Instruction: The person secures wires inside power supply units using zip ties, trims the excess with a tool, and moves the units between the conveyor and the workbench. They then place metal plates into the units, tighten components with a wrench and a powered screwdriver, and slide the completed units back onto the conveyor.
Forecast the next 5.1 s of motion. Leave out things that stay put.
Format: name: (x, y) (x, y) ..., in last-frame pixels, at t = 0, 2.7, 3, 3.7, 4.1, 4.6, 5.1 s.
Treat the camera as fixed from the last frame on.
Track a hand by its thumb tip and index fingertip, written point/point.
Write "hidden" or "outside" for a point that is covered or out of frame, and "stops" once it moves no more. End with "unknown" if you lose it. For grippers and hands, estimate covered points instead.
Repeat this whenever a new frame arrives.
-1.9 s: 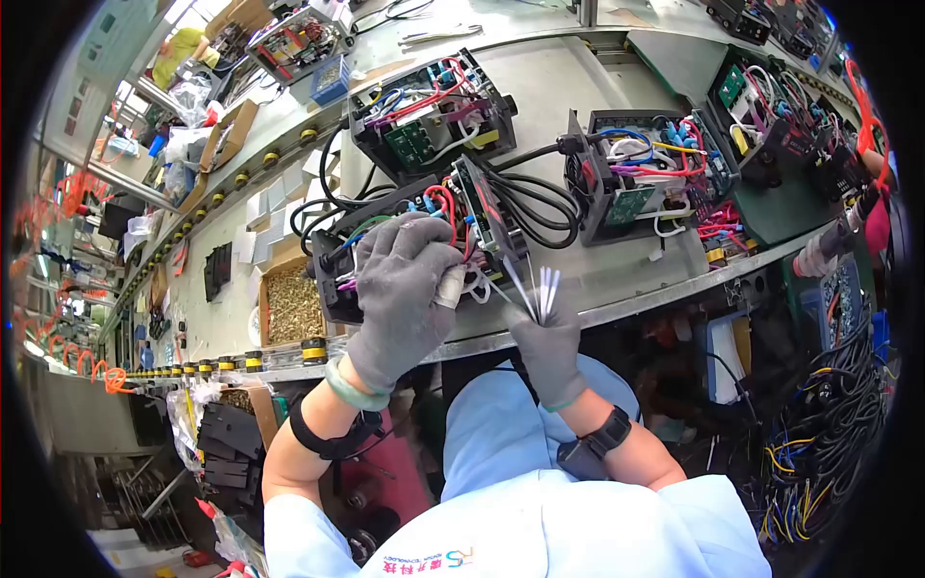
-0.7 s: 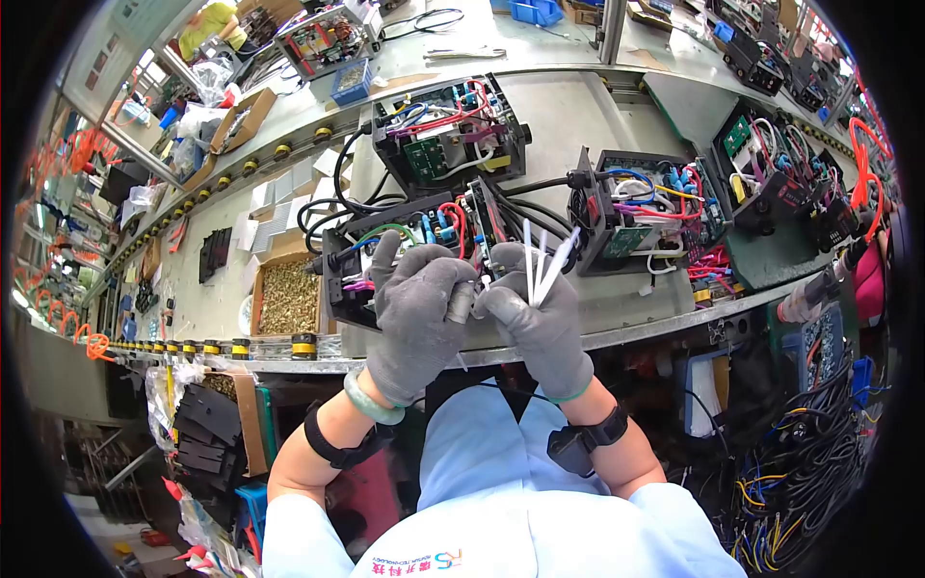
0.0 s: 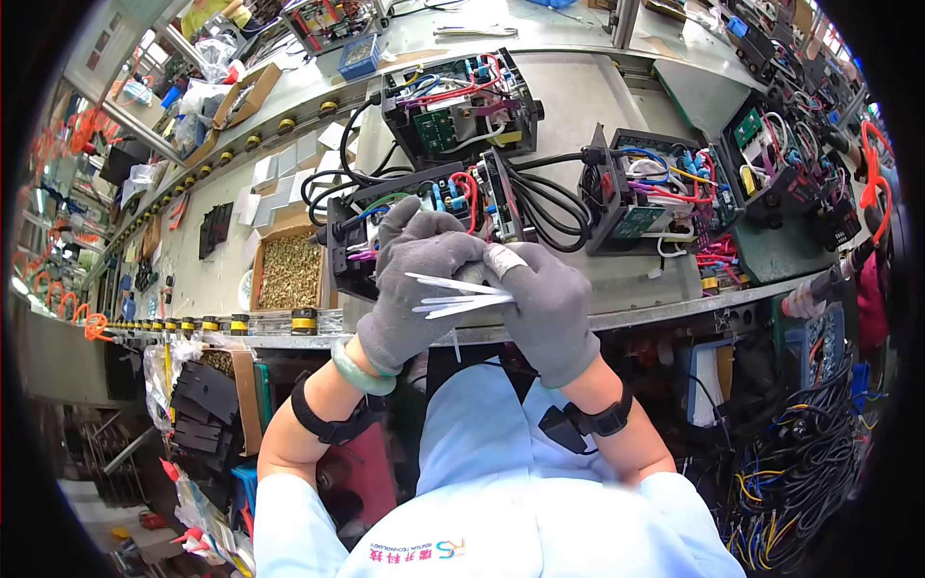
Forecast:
bunch of white zip ties: (462, 298) (446, 312) (461, 284) (459, 306) (444, 298) (433, 293) (455, 317)
white zip tie: (455, 341) hidden (461, 315) stops
left hand: (484, 268)/(481, 251) (439, 317)/(442, 294) (435, 310)/(439, 291) (437, 319)/(440, 308) (448, 315)/(450, 307) (442, 314)/(442, 309) (459, 329)/(455, 316)
right hand: (503, 276)/(492, 247) (447, 323)/(431, 310) (444, 309)/(447, 317) (445, 312)/(445, 305) (444, 314)/(448, 306) (441, 312)/(447, 313) (466, 333)/(471, 331)

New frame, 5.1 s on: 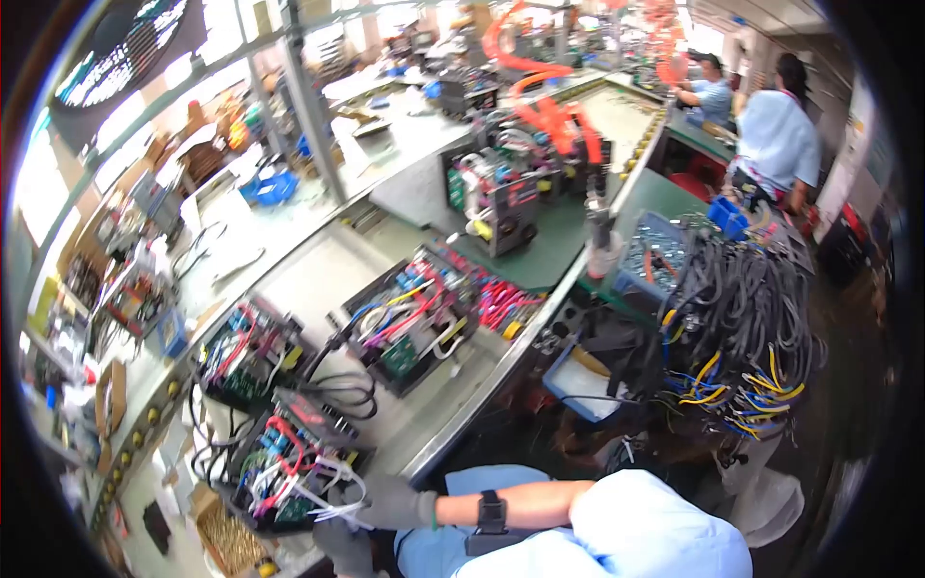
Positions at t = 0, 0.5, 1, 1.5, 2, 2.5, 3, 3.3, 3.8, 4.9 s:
bunch of white zip ties: (335, 506) (451, 350) (473, 314) (453, 289) (461, 275) (432, 278) (446, 263) (450, 281) (439, 274) (481, 287)
white zip tie: hidden (431, 366) (449, 334) (433, 298) (434, 298) (430, 306) (434, 301) (434, 299) (434, 296) (446, 314)
left hand: (355, 510)/(345, 503) (349, 469)/(341, 455) (413, 313)/(409, 308) (422, 296)/(415, 289) (424, 303)/(420, 296) (423, 305)/(422, 295) (419, 303)/(418, 298) (419, 307)/(420, 298) (418, 303)/(417, 297) (430, 325)/(422, 297)
right hand: (349, 511)/(356, 507) (451, 378)/(439, 372) (458, 333)/(453, 335) (439, 311)/(428, 313) (445, 291)/(437, 279) (431, 296)/(424, 284) (436, 292)/(428, 274) (436, 292)/(433, 274) (431, 295)/(427, 277) (460, 348)/(453, 357)

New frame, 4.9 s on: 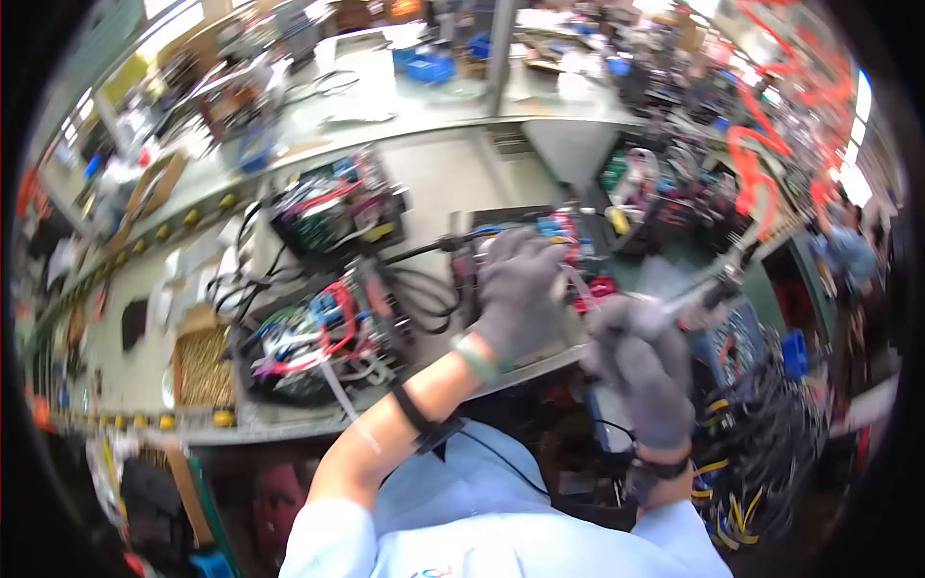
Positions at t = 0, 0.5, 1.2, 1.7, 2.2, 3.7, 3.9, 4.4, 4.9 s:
bunch of white zip ties: (672, 296) (372, 351) (229, 437) (233, 412) (237, 291) (218, 358) (218, 348) (223, 313) (245, 276)
white zip tie: hidden (323, 386) (170, 324) (242, 341) (234, 320) (205, 312) (203, 314) (205, 307) (229, 324)
left hand: (555, 285)/(565, 255) (331, 385)/(331, 374) (185, 317)/(198, 305) (233, 305)/(256, 325) (236, 333)/(232, 327) (233, 340)/(234, 326) (239, 343)/(240, 325) (236, 333)/(235, 326) (231, 237)/(237, 227)
right hand: (621, 338)/(604, 342) (378, 384)/(378, 391) (264, 429)/(241, 404) (256, 395)/(242, 381) (242, 314)/(239, 309) (242, 334)/(238, 323) (235, 327)/(236, 318) (241, 329)/(249, 319) (282, 279)/(284, 268)

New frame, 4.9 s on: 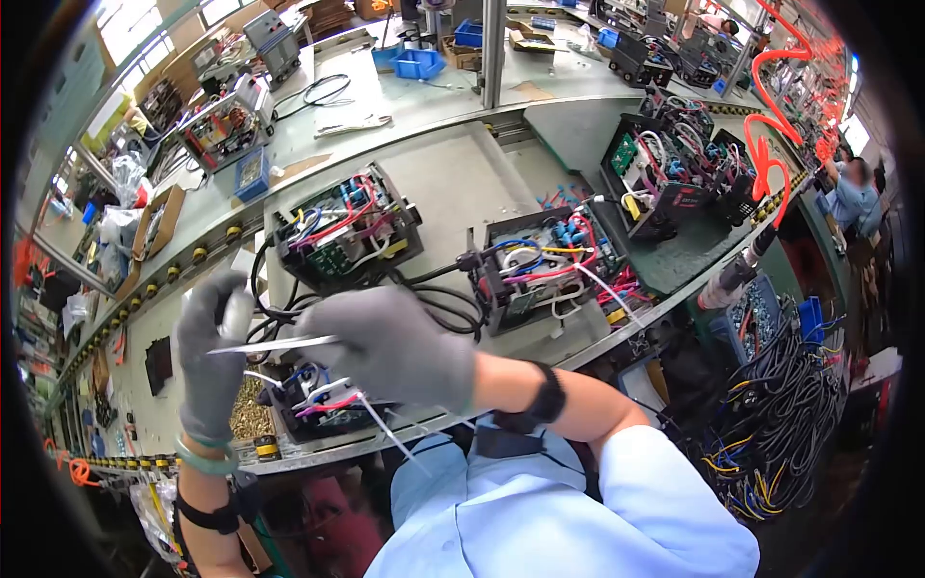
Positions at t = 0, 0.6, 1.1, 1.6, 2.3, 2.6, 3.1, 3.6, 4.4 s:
bunch of white zip ties: (275, 345) (527, 272) (532, 253) (533, 250) (505, 268) (524, 305) (497, 246) (526, 222) (483, 249)
white zip tie: hidden hidden (498, 261) (504, 263) (493, 260) (501, 270) (494, 226) (497, 231) hidden
left hand: (249, 298)/(252, 286) (487, 246)/(475, 252) (482, 254)/(469, 260) (482, 248)/(474, 260) (493, 247)/(477, 254) (478, 255)/(469, 243) (485, 240)/(478, 233) (479, 246)/(476, 235) (487, 243)/(483, 233)
right hand: (313, 342)/(312, 329) (548, 273)/(555, 268) (532, 260)/(533, 273) (532, 267)/(533, 278) (504, 277)/(509, 290) (527, 303)/(521, 279) (515, 240)/(503, 224) (508, 234)/(504, 220) (496, 247)/(500, 228)

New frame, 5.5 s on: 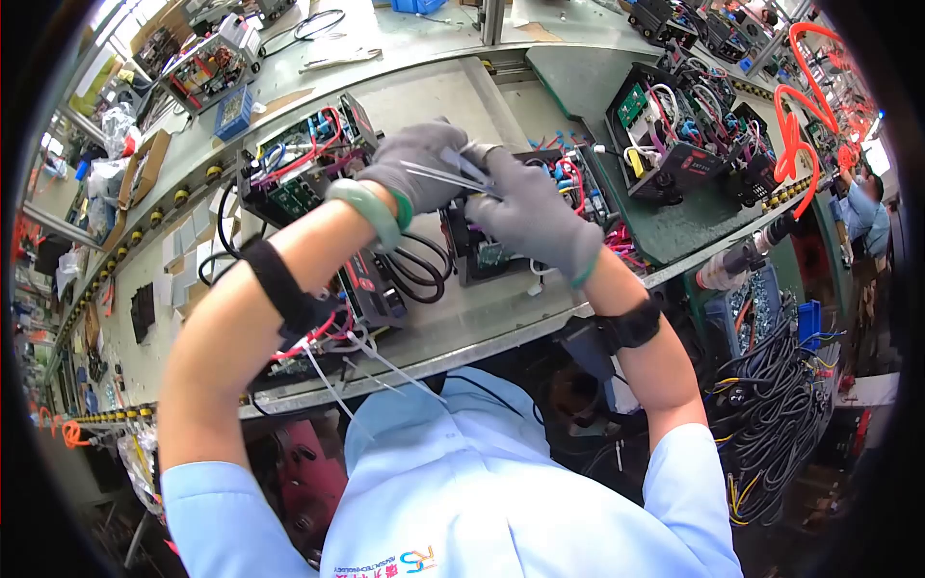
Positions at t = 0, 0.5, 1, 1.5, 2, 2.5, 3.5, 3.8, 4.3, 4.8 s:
bunch of white zip ties: (452, 172) (582, 278) (568, 289) (582, 280) (578, 290) (518, 288) (519, 274) (540, 303) (528, 297) (556, 287)
left hand: (455, 171)/(448, 157) (502, 324)/(495, 295) (490, 310)/(493, 272) (486, 302)/(475, 279) (558, 280)/(526, 279) (513, 281)/(519, 295) (506, 282)/(509, 274) (510, 278)/(513, 293) (516, 275)/(520, 285) (510, 285)/(508, 282)
right hand: (488, 195)/(488, 178) (592, 298)/(580, 298) (586, 304)/(588, 300) (587, 298)/(593, 296) (578, 299)/(579, 297) (547, 300)/(543, 283) (522, 282)/(522, 267) (547, 308)/(558, 298) (533, 301)/(528, 284) (535, 296)/(525, 289)

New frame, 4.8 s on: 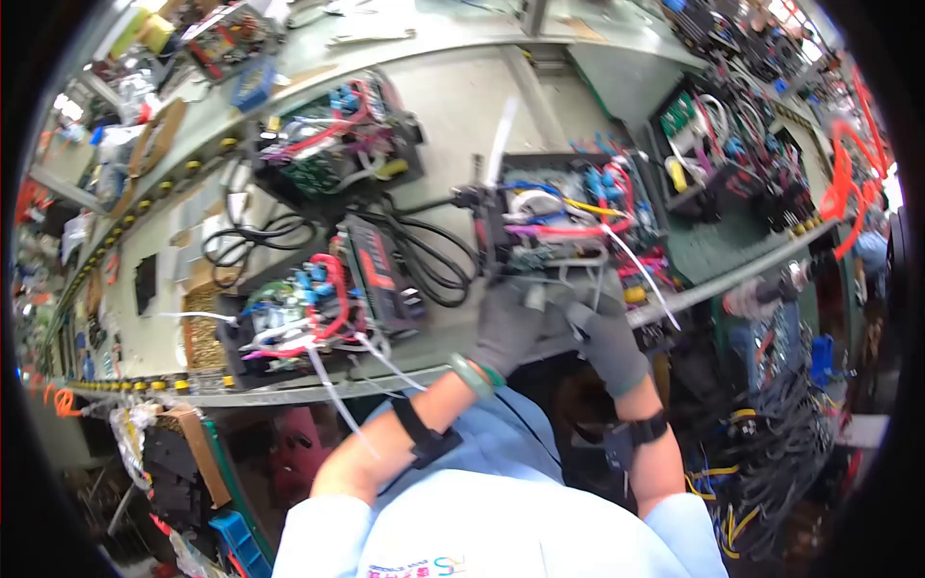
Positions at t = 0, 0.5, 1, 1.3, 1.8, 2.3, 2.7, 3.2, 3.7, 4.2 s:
bunch of white zip ties: (590, 301) (562, 288) (556, 283) (547, 291) (531, 283) (624, 294) (525, 294) (610, 310) (632, 303) (623, 267)
left hand: (540, 294)/(537, 290) (539, 289)/(539, 282) (539, 294)/(544, 279) (539, 294)/(540, 284) (537, 293)/(538, 286) (536, 295)/(540, 284) (543, 303)/(546, 293) (546, 297)/(542, 283) (623, 245)/(634, 231) (639, 245)/(632, 231)
right hand: (566, 309)/(556, 299) (560, 294)/(553, 305) (545, 291)/(550, 300) (562, 286)/(562, 274) (557, 295)/(553, 280) (604, 302)/(605, 289) (552, 304)/(547, 290) (598, 329)/(599, 326) (634, 337)/(620, 328) (608, 274)/(594, 275)

